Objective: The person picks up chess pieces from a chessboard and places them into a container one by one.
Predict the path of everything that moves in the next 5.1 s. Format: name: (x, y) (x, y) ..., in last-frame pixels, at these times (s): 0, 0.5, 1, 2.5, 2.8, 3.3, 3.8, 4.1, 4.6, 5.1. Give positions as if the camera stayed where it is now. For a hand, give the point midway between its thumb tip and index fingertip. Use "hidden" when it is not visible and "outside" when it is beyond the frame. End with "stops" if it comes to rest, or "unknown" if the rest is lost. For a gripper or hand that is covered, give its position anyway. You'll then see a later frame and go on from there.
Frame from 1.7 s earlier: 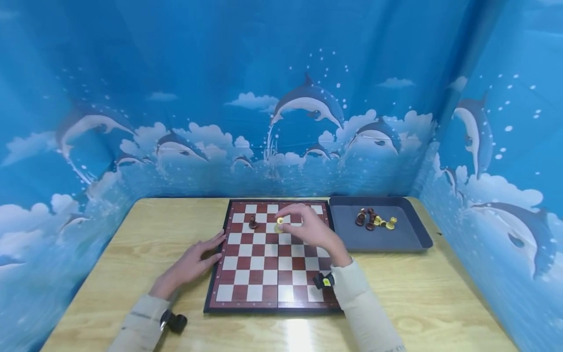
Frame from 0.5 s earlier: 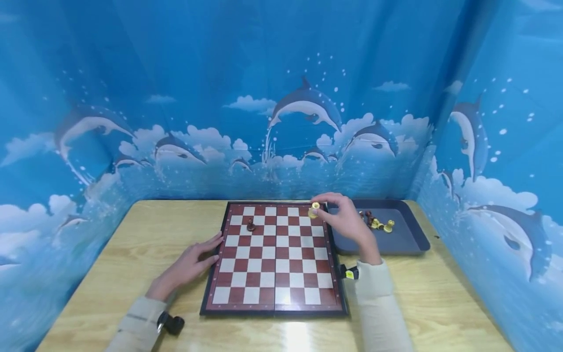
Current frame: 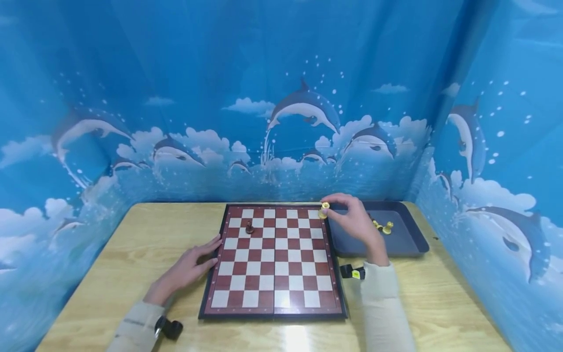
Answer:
cream chess rook: (324, 210) (335, 210) (344, 214) (349, 222) stops
right hand: (321, 207) (331, 208) (344, 210) (350, 218) (350, 216) (350, 211) (341, 206) (322, 206) (283, 217) (262, 219)

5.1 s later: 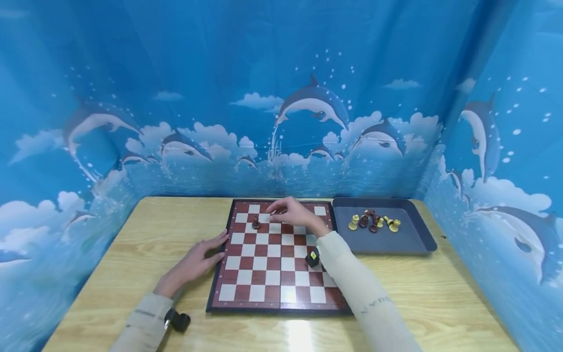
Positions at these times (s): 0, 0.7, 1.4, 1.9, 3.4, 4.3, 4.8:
dark brown chess piece: (256, 224) (256, 224) (253, 222) (255, 222) (310, 219) (342, 214) (359, 215)
right hand: (268, 215) (254, 222) (248, 221) (253, 220) (306, 215) (338, 210) (355, 211)

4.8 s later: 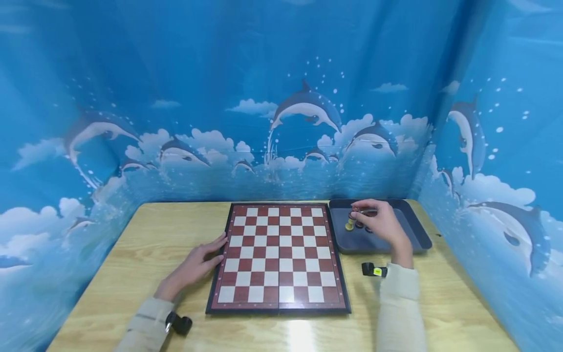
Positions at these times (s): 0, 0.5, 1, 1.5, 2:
dark brown chess piece: (354, 214) (363, 216) (366, 219) stops
right hand: (350, 210) (361, 214) (366, 217) (367, 219) (366, 222)

